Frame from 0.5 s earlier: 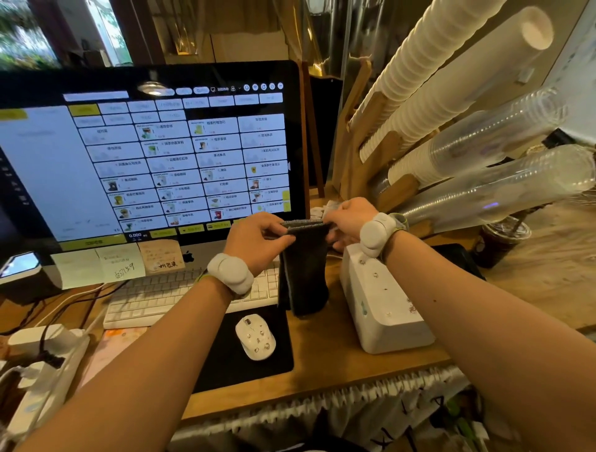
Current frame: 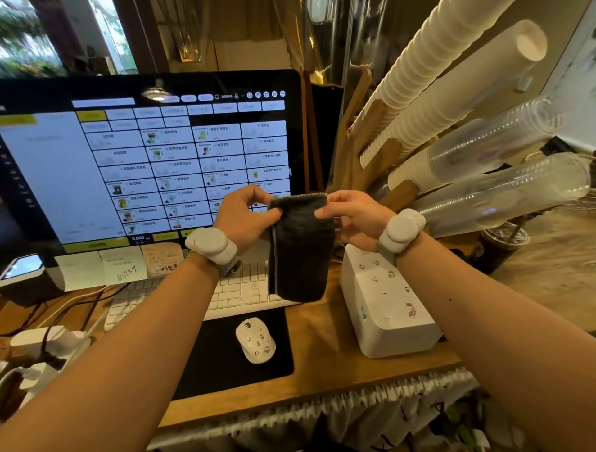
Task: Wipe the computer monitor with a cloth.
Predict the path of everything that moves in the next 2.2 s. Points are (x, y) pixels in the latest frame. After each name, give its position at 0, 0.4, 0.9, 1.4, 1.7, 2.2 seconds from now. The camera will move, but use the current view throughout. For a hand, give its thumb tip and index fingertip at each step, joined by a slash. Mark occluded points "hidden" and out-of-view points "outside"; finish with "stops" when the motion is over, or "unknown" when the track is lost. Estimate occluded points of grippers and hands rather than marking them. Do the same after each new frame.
dark gray cloth: (301, 247) (303, 246) (296, 267) (308, 279) (311, 270) (318, 304)
left hand: (279, 212)/(271, 209) (277, 209)/(268, 209) (295, 251)/(275, 230) (288, 268)/(291, 257) (288, 254)/(286, 255) (298, 287)/(294, 282)
right hand: (315, 212)/(316, 209) (312, 223)/(304, 217) (315, 243)/(314, 228) (324, 270)/(316, 247) (324, 251)/(329, 258) (329, 283)/(332, 277)

